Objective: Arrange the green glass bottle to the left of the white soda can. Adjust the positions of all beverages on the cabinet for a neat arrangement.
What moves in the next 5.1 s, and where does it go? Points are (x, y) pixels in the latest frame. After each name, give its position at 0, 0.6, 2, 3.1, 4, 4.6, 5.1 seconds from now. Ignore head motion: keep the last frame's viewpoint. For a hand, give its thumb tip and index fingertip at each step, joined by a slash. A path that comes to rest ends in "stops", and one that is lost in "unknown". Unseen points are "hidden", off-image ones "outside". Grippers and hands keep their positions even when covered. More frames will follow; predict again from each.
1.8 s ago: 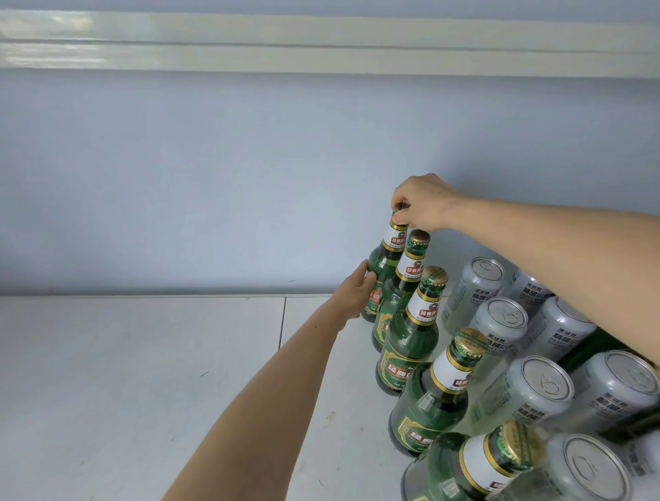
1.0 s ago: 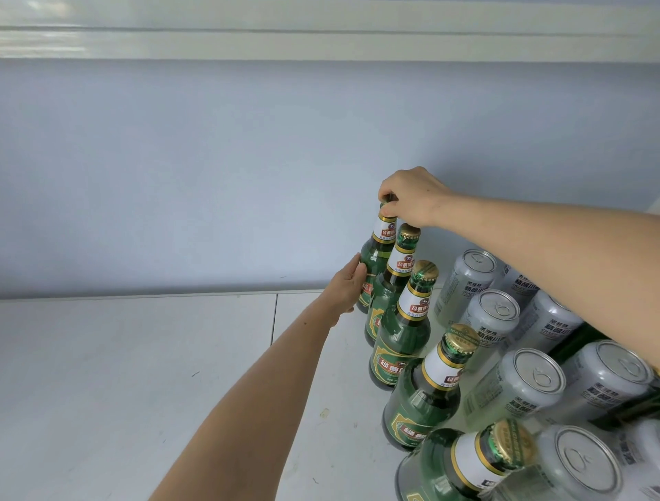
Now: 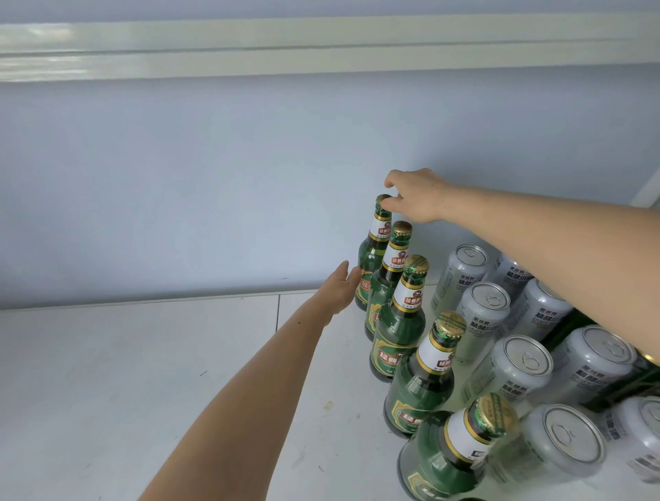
white soda can: (541, 450) (541, 450) (544, 471) (552, 494) outside outside outside
white soda can: (634, 436) (634, 436) (638, 463) (645, 486) outside outside outside
white soda can: (507, 374) (507, 374) (507, 374) (507, 374) (507, 374) (534, 398) (542, 403)
white soda can: (584, 367) (584, 367) (584, 367) (584, 367) (584, 367) (612, 384) (612, 388)
left hand: (360, 263)/(346, 260) (368, 283)/(349, 267) (599, 484)/(567, 425) outside/(597, 444) outside/(597, 436) (564, 410)/(540, 346) (547, 397)/(536, 342)
right hand: (381, 198)/(388, 185) (466, 219)/(472, 203) outside outside outside (647, 400)/(612, 334) (617, 378)/(585, 337)

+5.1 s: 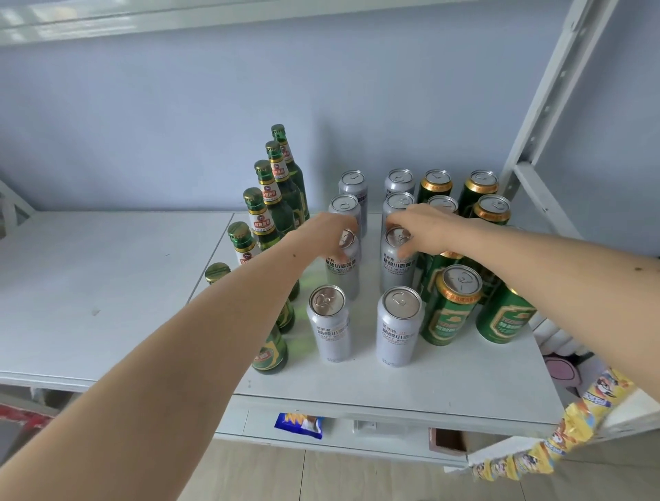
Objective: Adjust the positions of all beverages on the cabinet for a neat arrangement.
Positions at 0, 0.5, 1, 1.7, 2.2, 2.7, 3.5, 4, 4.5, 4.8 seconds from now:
white soda can: (345, 209) (345, 209) (345, 209) (349, 228) (348, 226) (353, 219) stops
white soda can: (397, 206) (397, 206) (397, 206) (397, 223) (391, 226) (390, 216) stops
green and gold beer can: (451, 306) (451, 306) (451, 306) (451, 306) (451, 306) (451, 306) (441, 305) (449, 324) (453, 331) (458, 331)
green and gold beer can: (506, 312) (506, 312) (506, 312) (506, 312) (506, 312) (506, 312) (507, 306) (522, 333) (522, 345) (529, 346)
green and gold beer can: (435, 269) (435, 269) (435, 269) (435, 269) (435, 269) (435, 269) (435, 269) (435, 269) (435, 269) (464, 272)
green and gold beer can: (501, 258) (501, 258) (501, 258) (501, 258) (501, 258) (501, 258) (501, 258) (501, 258) (501, 258) (512, 275)
left hand: (344, 261)/(355, 230) (340, 263)/(355, 234) (351, 260)/(358, 226) (353, 217)/(354, 195) (349, 213)/(353, 190) (381, 198)/(371, 185) (478, 304)/(471, 265) (491, 323)/(486, 279) (496, 331)/(489, 280) (484, 261)/(461, 238)
right hand: (396, 253)/(391, 227) (394, 266)/(373, 240) (394, 259)/(379, 225) (393, 214)/(396, 197) (388, 218)/(396, 204) (434, 195)/(437, 179) (521, 301)/(528, 273) (538, 335)/(538, 300) (540, 357)/(542, 312) (519, 284)/(553, 267)

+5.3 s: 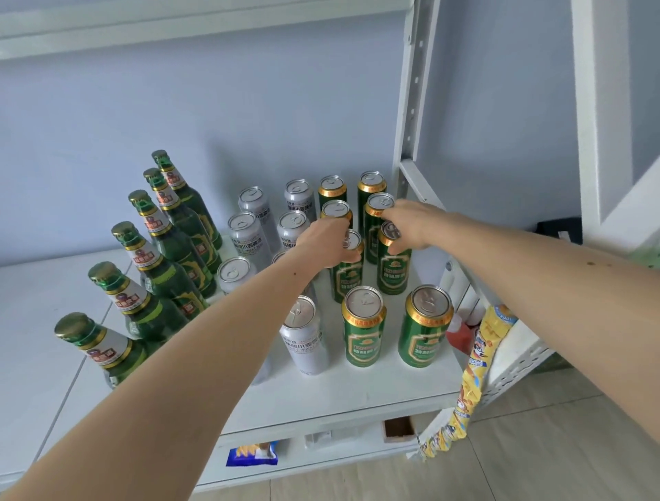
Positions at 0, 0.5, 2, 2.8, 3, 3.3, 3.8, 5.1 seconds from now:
white soda can: (238, 277) (238, 277) (238, 277) (238, 277) (238, 277) (238, 277) (238, 277) (238, 292)
white soda can: (282, 257) (282, 257) (282, 257) (282, 257) (282, 257) (282, 257) (282, 257) (280, 287)
green and gold beer can: (335, 213) (335, 213) (338, 228) (342, 231) (343, 231) (343, 231) (336, 224) (336, 224)
green and gold beer can: (377, 218) (377, 218) (377, 229) (380, 236) (380, 236) (381, 236) (372, 230) (372, 230)
left hand: (359, 255)/(344, 240) (360, 263)/(350, 236) (344, 216)/(334, 209) (344, 224)/(344, 210) (344, 223)/(343, 214) (345, 215)/(337, 219) (324, 218)/(314, 226) (245, 276)/(245, 262)
right hand: (388, 255)/(389, 225) (392, 257)/(395, 231) (373, 214)/(374, 198) (376, 227)/(378, 209) (378, 229)/(380, 209) (374, 225)/(382, 214) (353, 212)/(366, 204) (280, 272)/(298, 256)

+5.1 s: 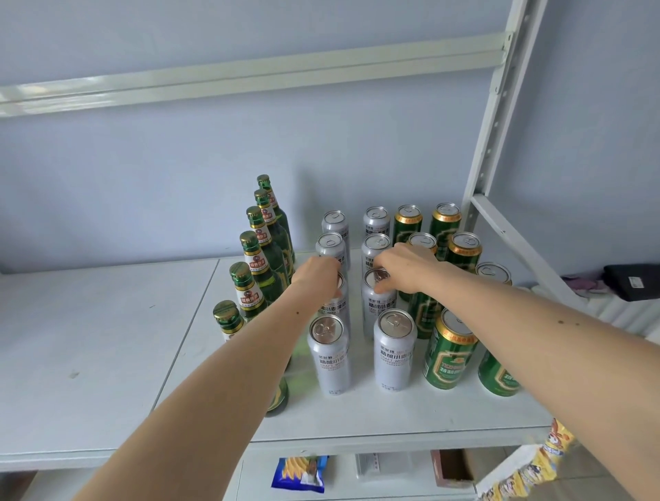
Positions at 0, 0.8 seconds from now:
left hand: (335, 289)/(334, 276) (343, 271)/(333, 271)

